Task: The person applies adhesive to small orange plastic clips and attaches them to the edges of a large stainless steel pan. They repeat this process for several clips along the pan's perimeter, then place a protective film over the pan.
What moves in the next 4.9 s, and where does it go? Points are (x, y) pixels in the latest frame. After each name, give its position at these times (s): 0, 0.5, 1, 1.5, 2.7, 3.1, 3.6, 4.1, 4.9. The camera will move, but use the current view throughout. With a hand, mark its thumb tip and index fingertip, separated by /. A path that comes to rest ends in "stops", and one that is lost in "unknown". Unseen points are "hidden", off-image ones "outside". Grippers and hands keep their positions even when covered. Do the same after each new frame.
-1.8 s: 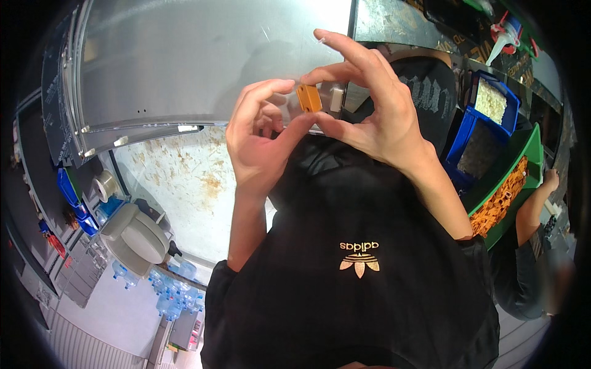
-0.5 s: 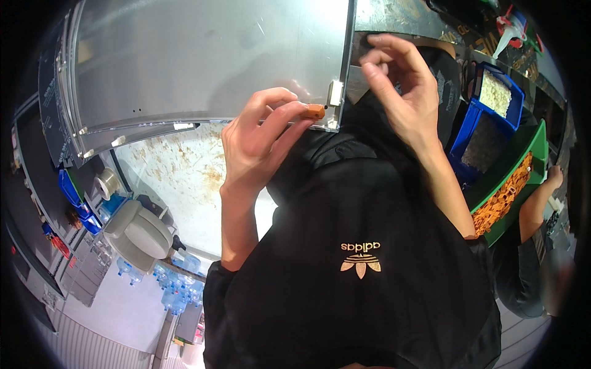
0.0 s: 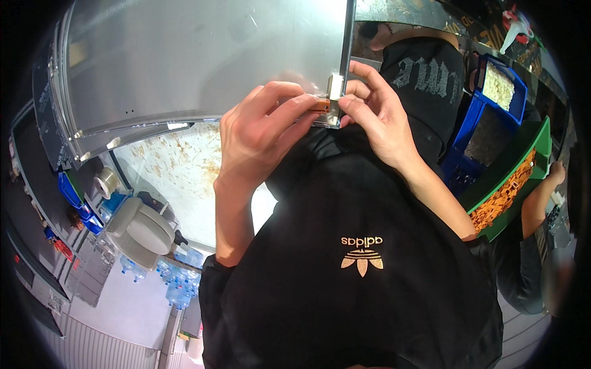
small orange plastic clip: (319, 105) (315, 102) (306, 100) (307, 106) (322, 104) stops
large stainless steel pan: (203, 48) (198, 38) (198, 38) (198, 38) (201, 60) (199, 61) (202, 60) (204, 59) (200, 66)
left hand: (312, 114)/(311, 101) (303, 111)/(304, 98) (295, 111)/(293, 95) (296, 116)/(298, 101) (312, 112)/(314, 97) (312, 111)/(314, 97) (310, 113)/(312, 98) (312, 113)/(314, 97) (303, 114)/(303, 97)
right hand: (342, 97)/(339, 69) (372, 62)/(359, 52) (384, 24)/(378, 25) (440, 29)/(414, 15) (335, 100)/(333, 81) (335, 100)/(334, 82) (339, 90)/(335, 82) (335, 98)/(334, 84) (328, 107)/(333, 85)

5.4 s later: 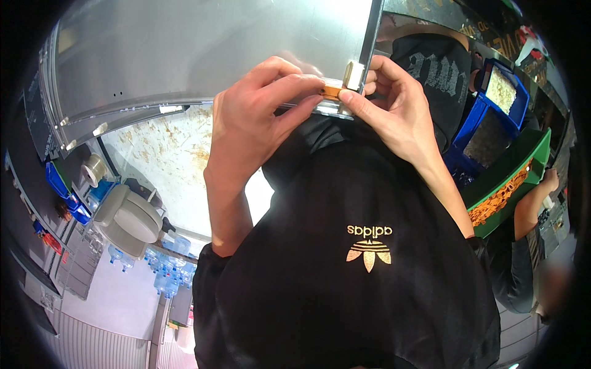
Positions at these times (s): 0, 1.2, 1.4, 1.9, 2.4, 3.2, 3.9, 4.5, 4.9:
small orange plastic clip: (332, 93) (334, 94) (332, 96) (335, 95) (333, 93) (333, 91) (335, 91) (340, 76) (340, 76)
large stainless steel pan: (208, 39) (221, 57) (217, 59) (218, 55) (217, 54) (212, 44) (209, 40) (185, 1) outside
left hand: (315, 99)/(320, 81) (323, 85)/(325, 76) (319, 86)/(323, 79) (327, 87)/(328, 79) (323, 87)/(325, 80) (323, 84)/(321, 81) (333, 87)/(329, 80) (250, 108)/(268, 75) (249, 87)/(292, 76)
right hand: (343, 96)/(346, 71) (360, 79)/(356, 66) (367, 75)/(361, 64) (345, 92)/(346, 82) (346, 89)/(347, 79) (345, 92)/(347, 78) (393, 59)/(364, 61) (402, 51)/(376, 56) (397, 48)/(373, 52)

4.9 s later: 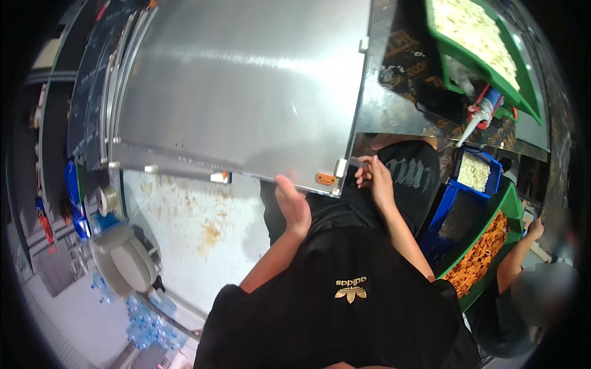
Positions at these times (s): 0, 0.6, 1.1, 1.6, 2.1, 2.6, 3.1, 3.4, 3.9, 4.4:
small orange plastic clip: hidden hidden hidden hidden (439, 197) (432, 177) (432, 156) (442, 149) (439, 149) (439, 141)
large stainless steel pan: (240, 78) (251, 53) stops
left hand: (273, 180)/(301, 177) (359, 197)/(349, 199) (352, 190)/(342, 192) (366, 191)/(355, 193) (428, 189)/(434, 186) (425, 180)/(429, 169) (431, 160)/(430, 148) (440, 151)/(438, 142) (438, 150)/(436, 142) (437, 144)/(437, 134)
right hand: (376, 157)/(359, 162) (487, 178)/(464, 149) (536, 228)/(530, 210) (495, 224)/(502, 223) (439, 210)/(451, 185) (435, 191)/(441, 173) (485, 145)/(479, 144) (463, 130)/(455, 131) stops

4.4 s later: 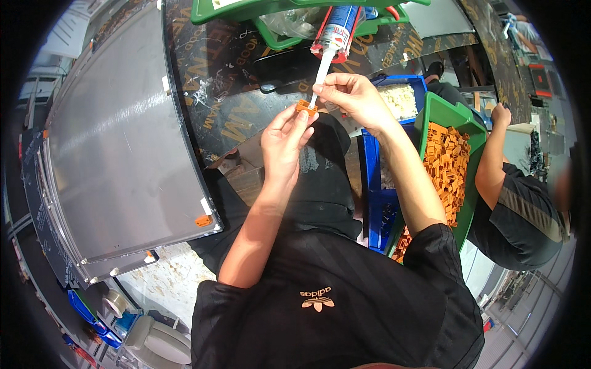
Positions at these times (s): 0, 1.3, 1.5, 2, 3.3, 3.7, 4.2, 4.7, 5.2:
small orange plastic clip: (306, 109) (314, 119) (315, 117) (306, 114) (299, 106) (175, 152) (178, 190) (211, 217) (225, 213)
left hand: (302, 115)/(302, 103) (308, 120)/(312, 113) (309, 120)/(313, 113) (301, 118)/(302, 106) (291, 112)/(290, 100) (166, 173)/(161, 133) (165, 201)/(177, 166) (191, 218)/(216, 196) (206, 212)/(228, 195)
right hand: (317, 86)/(314, 89) (317, 89)/(314, 92) (316, 87)/(314, 90) (316, 86)/(313, 87) (316, 90)/(313, 89) (321, 88)/(321, 92) (329, 118)/(339, 115) (225, 195)/(215, 177) (239, 185)/(240, 178)

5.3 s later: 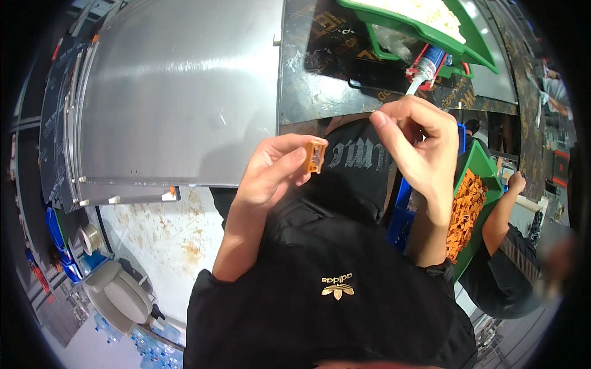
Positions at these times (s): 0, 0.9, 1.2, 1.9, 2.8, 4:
small orange plastic clip: (315, 157) (316, 160) (318, 163) (320, 161) (330, 158) (332, 159)
left hand: (299, 152)/(323, 144) (300, 155)/(317, 143) (302, 158)/(318, 146) (304, 155)/(320, 144) (320, 160)/(325, 139) (318, 158)/(325, 139)
right hand: (374, 121)/(379, 124) (358, 164)/(354, 147) (345, 177)/(336, 154) (349, 183)/(348, 161) (344, 183)/(350, 165) (344, 189)/(363, 151)

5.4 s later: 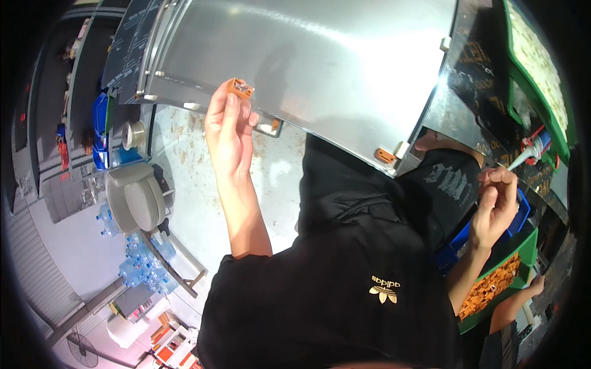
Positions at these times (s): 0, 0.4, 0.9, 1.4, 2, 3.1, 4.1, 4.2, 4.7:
small orange plastic clip: (241, 89) (213, 98) (227, 91) (286, 98) (303, 97) stops
large stainless steel pan: (309, 51) (303, 53) (313, 49) (327, 49) (320, 45) (285, 65) (285, 65) (285, 65) (294, 71)
left hand: (228, 96)/(229, 81) (210, 105)/(204, 96) (225, 98)/(221, 87) (281, 104)/(283, 92) (300, 103)/(305, 92) (300, 104)/(303, 91) (286, 128)/(296, 136) (309, 130)/(322, 132) (298, 95)/(312, 92)
right hand: (491, 183)/(491, 177) (410, 143)/(429, 123) (441, 137)/(456, 118) (484, 125)/(490, 115) (483, 119)/(506, 113) (314, 89)/(331, 95) (314, 87)/(330, 91) (315, 85)/(331, 90) (321, 72)/(333, 83)

